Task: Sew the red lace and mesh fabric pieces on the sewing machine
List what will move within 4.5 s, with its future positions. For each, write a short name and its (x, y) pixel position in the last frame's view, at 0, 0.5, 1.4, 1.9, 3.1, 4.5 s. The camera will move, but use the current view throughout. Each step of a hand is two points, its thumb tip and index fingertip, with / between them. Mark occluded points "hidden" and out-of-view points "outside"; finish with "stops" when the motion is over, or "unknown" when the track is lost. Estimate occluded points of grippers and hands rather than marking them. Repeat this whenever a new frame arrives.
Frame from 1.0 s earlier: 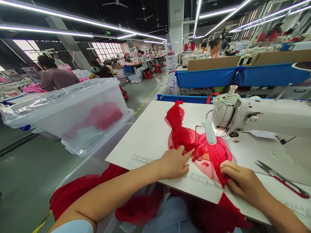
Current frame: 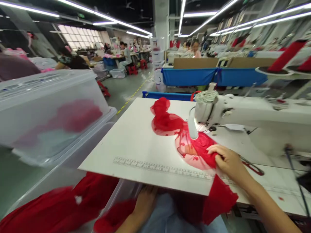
left hand: (153, 193)/(160, 188) (195, 167)/(202, 160) (197, 160)/(198, 164) (192, 155)/(196, 158) (198, 155)/(193, 162) (197, 157)/(193, 162)
right hand: (220, 156)/(211, 157) (214, 160)/(210, 163) (221, 169)/(209, 161) (221, 160)/(212, 157) outside (292, 95)/(294, 104)

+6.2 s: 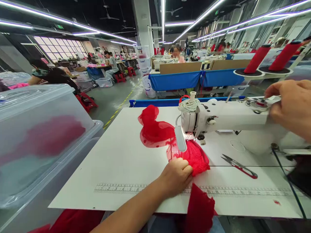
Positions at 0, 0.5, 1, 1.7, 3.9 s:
left hand: (190, 173)/(186, 177) (187, 171)/(186, 177) (193, 173)/(187, 177) (182, 161)/(187, 164) (184, 150)/(183, 156)

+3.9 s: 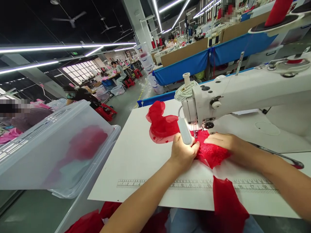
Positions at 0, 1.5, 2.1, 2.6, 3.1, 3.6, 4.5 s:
red lace and mesh fabric: (209, 151) (208, 151) (209, 152) (207, 152) (208, 153) (208, 151) (205, 144)
left hand: (194, 143)/(195, 149) (192, 147)/(196, 145) (191, 147)/(194, 145) (191, 147)/(196, 145) (192, 149)/(199, 145) (191, 148)/(198, 145) (189, 148)/(192, 151)

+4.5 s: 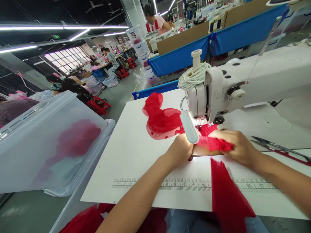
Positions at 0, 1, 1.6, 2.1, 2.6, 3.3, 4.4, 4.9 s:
left hand: (191, 144)/(195, 148) (191, 141)/(186, 142) (201, 146)/(193, 149) (192, 150)/(195, 156) (221, 171)/(206, 156) (224, 181)/(203, 153) (226, 185)/(202, 147) (225, 186)/(202, 146)

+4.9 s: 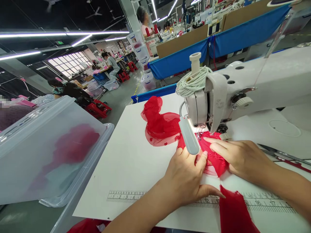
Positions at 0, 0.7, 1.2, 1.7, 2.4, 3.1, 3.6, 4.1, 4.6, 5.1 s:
red lace and mesh fabric: (210, 151) (210, 150) (210, 149) (210, 148) (209, 143) (209, 142) (210, 142) (209, 146) stops
left hand: (232, 205)/(204, 154) (228, 198)/(202, 150) (232, 203)/(205, 154) (227, 196)/(203, 151) (213, 173)/(201, 150) (201, 155)/(199, 161) (200, 152)/(203, 157) (199, 157)/(201, 164) (236, 200)/(207, 164) (233, 196)/(206, 158)

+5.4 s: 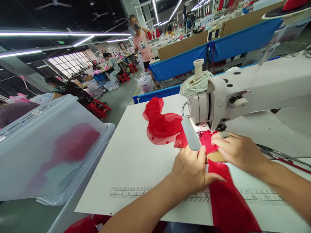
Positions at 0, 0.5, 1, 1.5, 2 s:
left hand: (229, 184)/(203, 152) (232, 189)/(204, 151) (234, 188)/(207, 150) (234, 182)/(207, 146) (234, 185)/(205, 147)
right hand: (223, 143)/(218, 149) (221, 143)/(214, 147) (220, 148)/(209, 151) (220, 146)/(210, 150) (221, 145)/(212, 150)

